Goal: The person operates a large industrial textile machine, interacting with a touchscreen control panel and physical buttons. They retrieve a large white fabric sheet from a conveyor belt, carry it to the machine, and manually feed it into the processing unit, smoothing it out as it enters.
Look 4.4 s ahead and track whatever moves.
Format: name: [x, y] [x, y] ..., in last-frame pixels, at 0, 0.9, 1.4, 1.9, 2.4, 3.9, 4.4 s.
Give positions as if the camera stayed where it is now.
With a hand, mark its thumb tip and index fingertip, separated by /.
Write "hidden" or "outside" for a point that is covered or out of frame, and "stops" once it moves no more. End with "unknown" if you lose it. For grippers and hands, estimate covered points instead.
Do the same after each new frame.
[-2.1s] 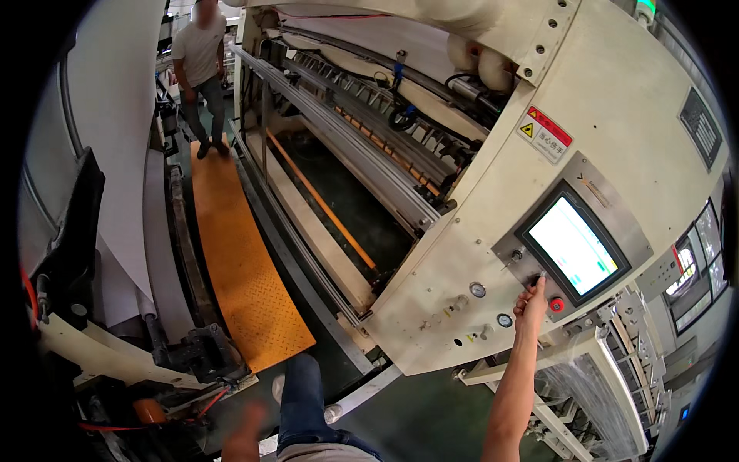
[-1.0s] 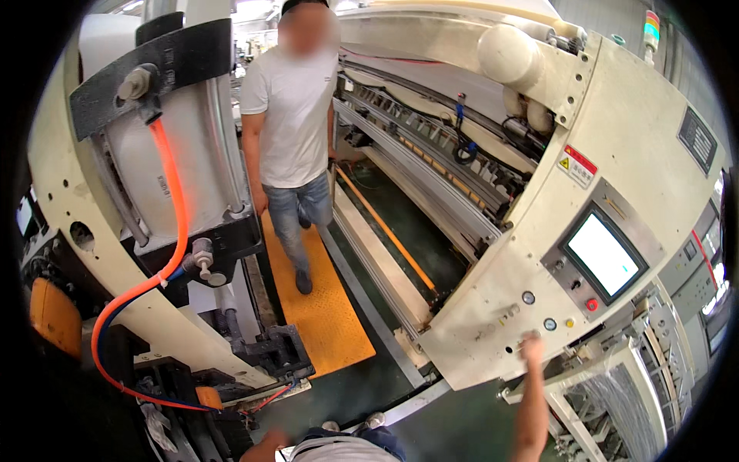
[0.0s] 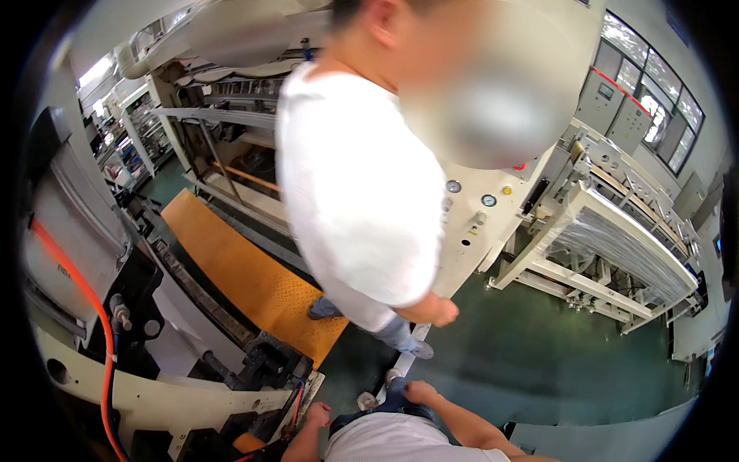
left hand: [327, 414]/[329, 411] [327, 374]/[325, 377] [327, 321]/[329, 330] [324, 327]/[330, 336] [322, 326]/[328, 336] [316, 321]/[323, 331] [316, 320]/[324, 331]
right hand: [402, 393]/[406, 390] [483, 152]/[482, 167] [493, 148]/[490, 164] [502, 148]/[498, 164] [502, 150]/[497, 164] [497, 151]/[494, 165] [499, 151]/[505, 151]

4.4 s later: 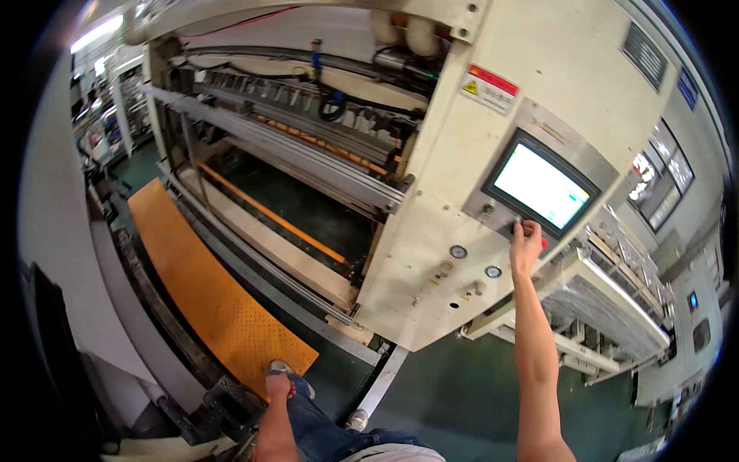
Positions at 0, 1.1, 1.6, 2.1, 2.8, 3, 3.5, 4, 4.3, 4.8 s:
left hand: [283, 371]/[292, 384] [308, 379]/[304, 379] unknown

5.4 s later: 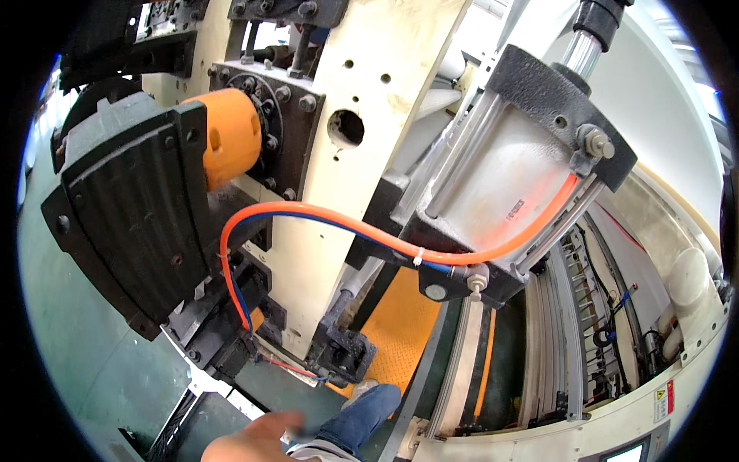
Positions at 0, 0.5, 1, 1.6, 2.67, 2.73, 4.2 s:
left hand: [301, 427]/[302, 426] [300, 434]/[300, 435] [294, 431]/[294, 430] [314, 436]/[314, 432] [344, 405]/[335, 411] [359, 398]/[349, 403] [404, 410]/[399, 414]

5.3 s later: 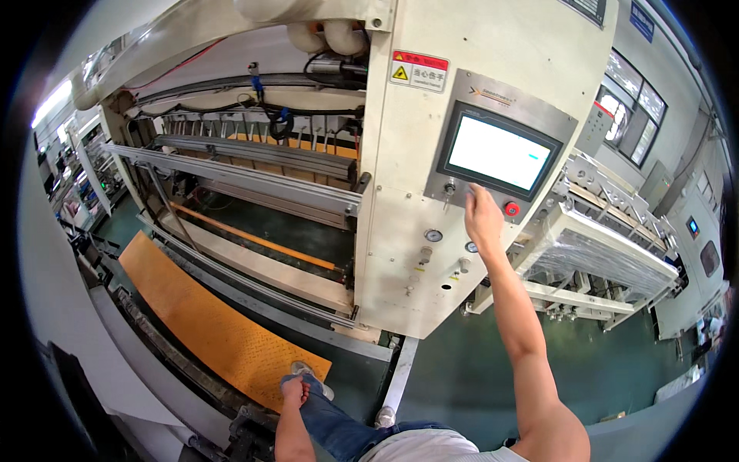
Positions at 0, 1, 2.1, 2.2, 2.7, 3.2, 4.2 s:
right hand: [469, 196]/[473, 185] [456, 175]/[455, 165] [509, 157]/[509, 146] [509, 162]/[509, 151] [508, 170]/[507, 158] [502, 180]/[501, 170] [521, 186]/[521, 176]

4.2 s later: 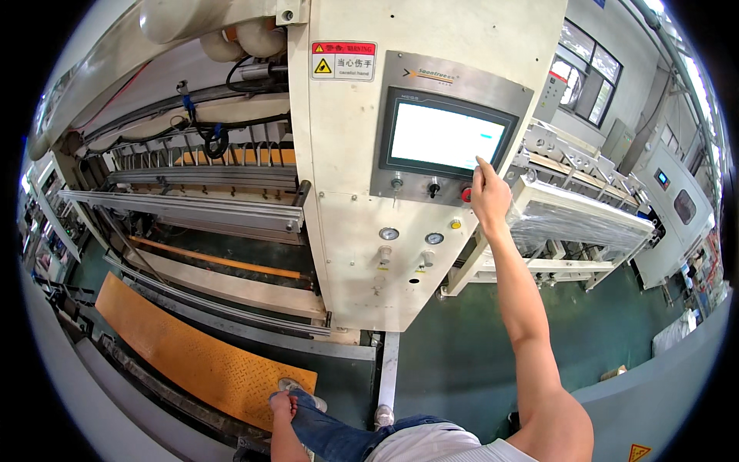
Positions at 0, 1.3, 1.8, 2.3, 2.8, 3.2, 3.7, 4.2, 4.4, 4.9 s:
left hand: [285, 390]/[295, 398] [287, 389]/[297, 398] [289, 395]/[299, 403] [291, 397]/[301, 406] [293, 401]/[303, 410] [296, 403]/[306, 412] [301, 401]/[313, 410] stops
right hand: [478, 169]/[478, 159] [458, 178]/[456, 166] [468, 412]/[438, 402] [465, 446]/[442, 442] [471, 452]/[439, 445] [477, 451]/[444, 444] [478, 440]/[455, 435] stops

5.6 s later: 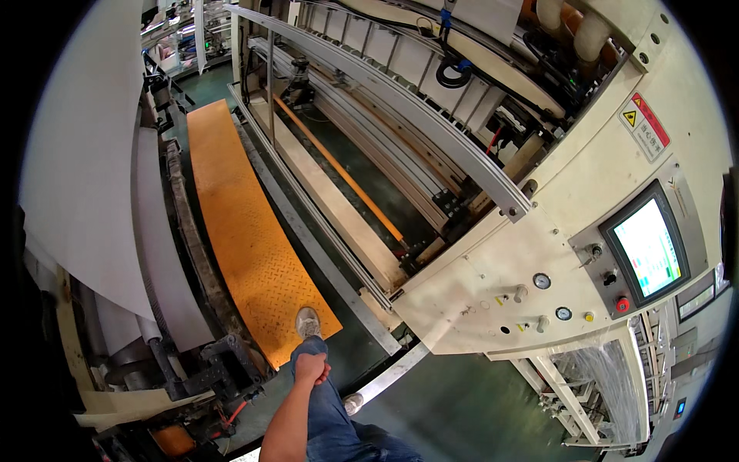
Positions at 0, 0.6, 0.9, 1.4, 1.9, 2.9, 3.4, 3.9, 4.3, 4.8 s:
left hand: [324, 355]/[326, 369] [326, 359]/[329, 374] [328, 362]/[331, 376] [329, 365]/[331, 380] [333, 369]/[335, 382] [329, 367]/[331, 379] [333, 363]/[333, 376] [331, 354]/[331, 365] [363, 351]/[361, 365] [359, 408]/[354, 406]
right hand: outside outside outside outside outside outside outside outside outside/[439, 458] outside/[501, 451]

